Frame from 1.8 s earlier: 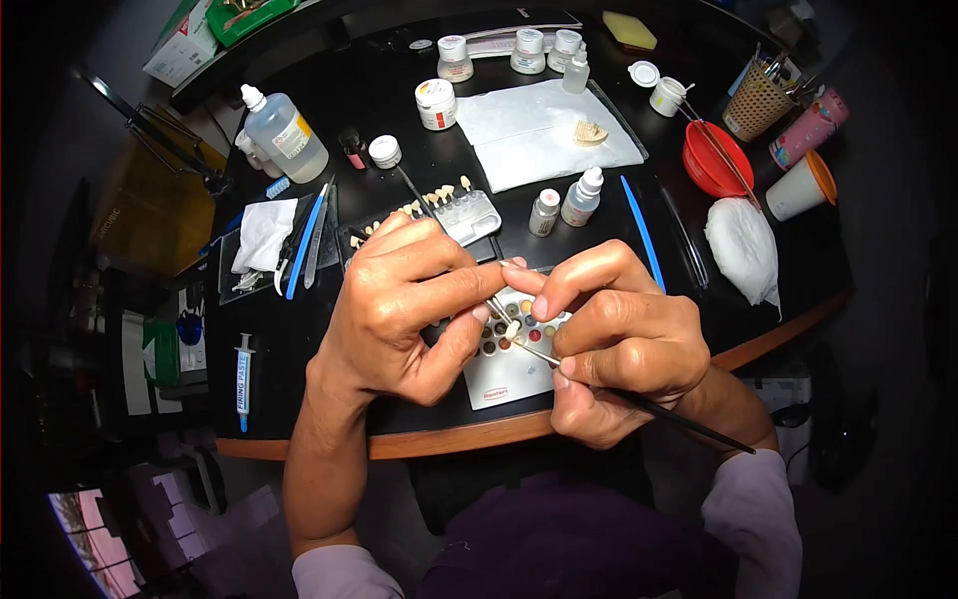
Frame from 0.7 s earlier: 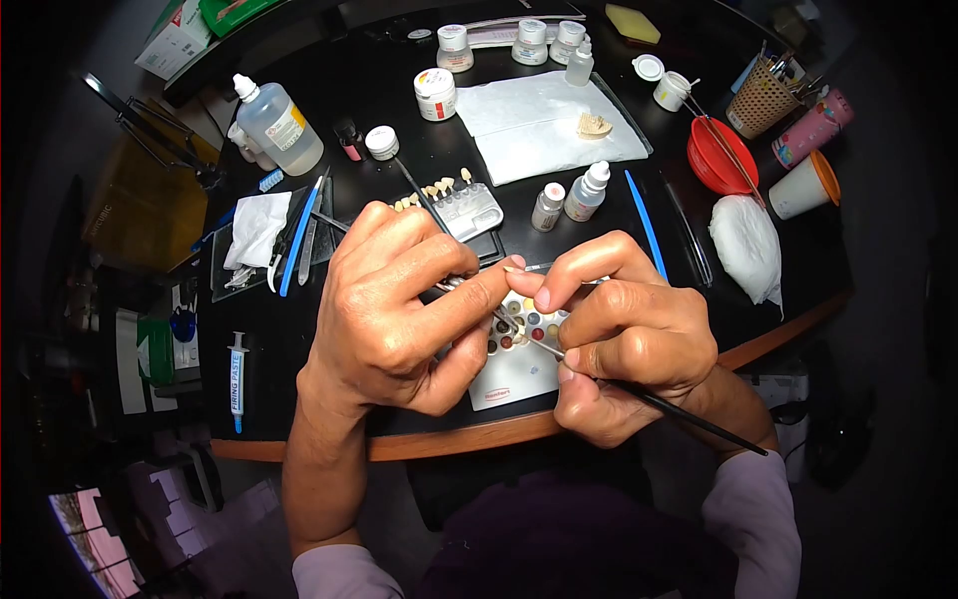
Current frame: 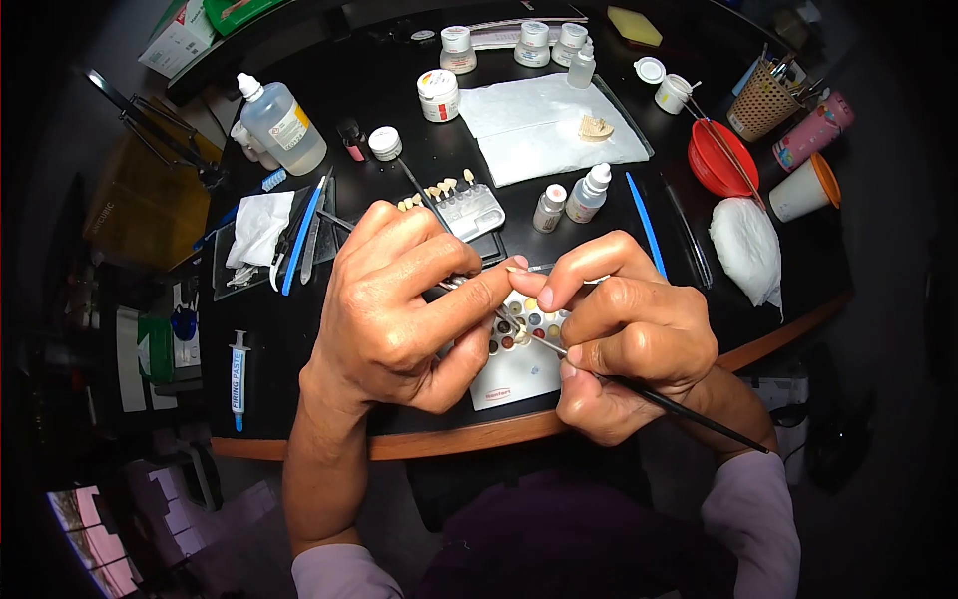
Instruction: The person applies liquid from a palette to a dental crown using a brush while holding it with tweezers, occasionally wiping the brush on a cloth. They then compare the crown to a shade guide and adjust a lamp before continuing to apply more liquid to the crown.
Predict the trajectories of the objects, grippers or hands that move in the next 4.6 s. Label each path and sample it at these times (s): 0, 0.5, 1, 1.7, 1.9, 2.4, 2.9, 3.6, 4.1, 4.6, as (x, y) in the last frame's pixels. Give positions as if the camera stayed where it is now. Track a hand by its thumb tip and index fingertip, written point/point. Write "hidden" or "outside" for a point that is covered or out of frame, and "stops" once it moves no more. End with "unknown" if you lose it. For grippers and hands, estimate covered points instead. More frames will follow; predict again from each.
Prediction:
thin black-handled brush: (647, 392) (653, 361) (669, 371) (664, 389) (666, 379) (661, 388) (656, 401) (654, 405) stops
metal locking tweezers: (452, 283) (500, 311) (500, 308) (498, 306) (501, 299) (500, 298) (499, 298) (499, 303) stops
small white dental crown: (521, 332) (516, 339) (513, 334) (514, 333) (512, 322) (496, 301) (500, 321) (500, 330) stops
left hand: (470, 324)/(507, 278) (481, 324)/(524, 288) (488, 327)/(530, 279) (475, 328)/(517, 277) (491, 318)/(534, 276) (496, 312)/(535, 280) (489, 317)/(533, 279) stops
right hand: (570, 352)/(581, 361) (586, 347)/(602, 353) (580, 349)/(603, 359) (586, 362)/(602, 367) (582, 353)/(606, 355) (564, 357)/(588, 355) (571, 371)/(590, 375) (580, 375)/(594, 381) (581, 375)/(595, 385) (569, 378)/(591, 383)

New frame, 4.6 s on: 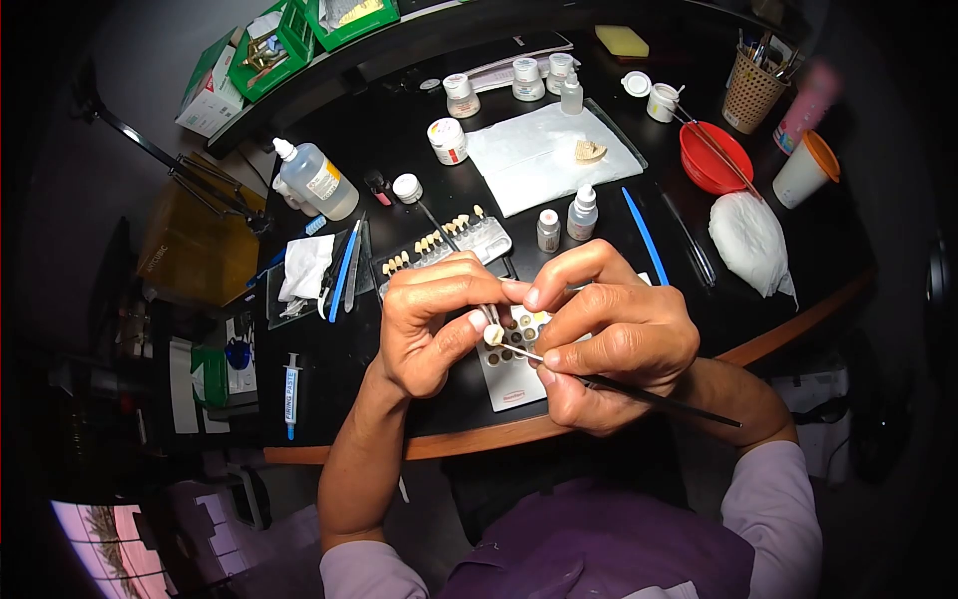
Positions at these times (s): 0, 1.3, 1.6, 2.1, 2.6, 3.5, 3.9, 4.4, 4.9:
thin black-handled brush: (620, 388) (624, 384) (623, 382) (622, 348) (602, 315) (597, 331) (595, 336) (595, 334) (616, 339)
metal locking tweezers: (491, 313) (491, 314) (491, 313) (501, 292) (503, 310) (515, 318) stops
small white dental crown: (494, 334) (496, 335) (496, 335) (494, 265) (494, 234) (511, 241) (510, 243) (505, 241) (500, 240)
left hand: (483, 326)/(520, 294) (487, 332)/(515, 293) (486, 330)/(515, 294) (489, 288)/(537, 284) (486, 268)/(545, 276) (507, 274)/(560, 290) (507, 277)/(551, 304) (504, 278)/(554, 291) (495, 273)/(558, 282)
right hand: (545, 365)/(556, 365) (557, 360)/(564, 363) (557, 360)/(564, 363) (549, 316)/(562, 309) (544, 273)/(549, 274) (538, 299)/(547, 282) (539, 298)/(539, 286) (539, 290)/(546, 287) (554, 292)/(563, 295)

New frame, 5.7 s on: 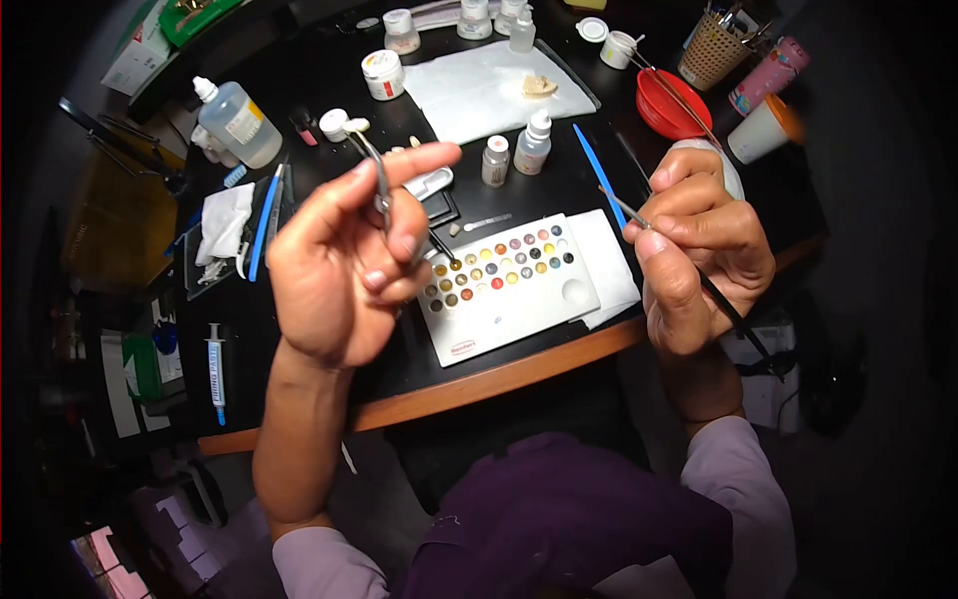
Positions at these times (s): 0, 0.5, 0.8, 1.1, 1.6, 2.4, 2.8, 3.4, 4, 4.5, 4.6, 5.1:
thin black-handled brush: (695, 277) (669, 319) (666, 317) (669, 317) (549, 289) (522, 267) (522, 267) (547, 268) (674, 317) (668, 315) (669, 316) (579, 319)
metal locking tweezers: (383, 201) (366, 190) (372, 191) (382, 196) (424, 239) (430, 243) (431, 243) (428, 244) (402, 199) (402, 192) (403, 195) (421, 239)
small white dental crown: (356, 126) (334, 114) (343, 115) (353, 120) (401, 152) (411, 150) (411, 150) (412, 151) (380, 149) (382, 149) (384, 149) (401, 162)
left hand: (352, 163)/(445, 150) (336, 154)/(421, 132) (344, 155)/(432, 137) (353, 155)/(445, 145) (389, 190)/(464, 199) (397, 193)/(453, 212) (396, 192)/(457, 209) (396, 195)/(492, 188) (382, 181)/(391, 229) (388, 179)/(387, 230) (389, 180)/(388, 231) (387, 195)/(503, 174)
right hand: (630, 241)/(657, 241) (609, 302)/(614, 313) (605, 302)/(610, 313) (610, 304)/(618, 313) (464, 224)/(476, 205) (452, 211)/(452, 206) (455, 206)/(453, 204) (474, 202)/(481, 202) (623, 305)/(621, 301) (612, 304)/(610, 301) (613, 304)/(612, 302) (519, 267)/(551, 263)

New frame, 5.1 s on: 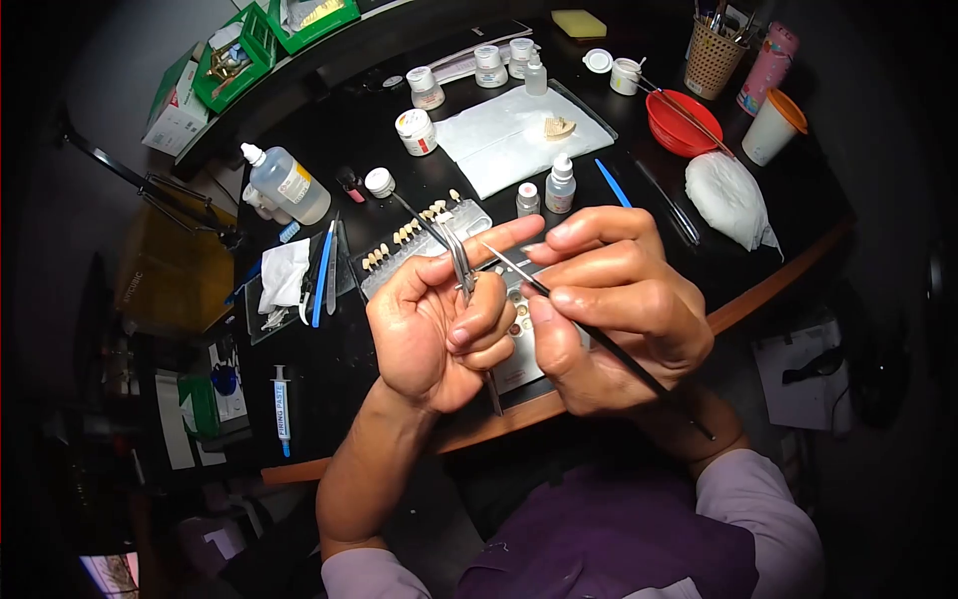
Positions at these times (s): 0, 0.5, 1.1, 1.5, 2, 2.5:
thin black-handled brush: (599, 337) (546, 318) (551, 320) (550, 310) stops
metal locking tweezers: (467, 283) (471, 292) (475, 291) (485, 283) (496, 282) (495, 282)
small white dental crown: (443, 219) (447, 218) (452, 218) (454, 212) stops
left hand: (435, 248)/(531, 219) (440, 249)/(507, 248) (443, 251)/(507, 258) (450, 251)/(515, 248) (456, 263)/(515, 220) (461, 260)/(513, 220)
right hand: (548, 299)/(569, 293) (508, 276)/(501, 272) (513, 276)/(502, 271) (515, 267)/(510, 269) stops

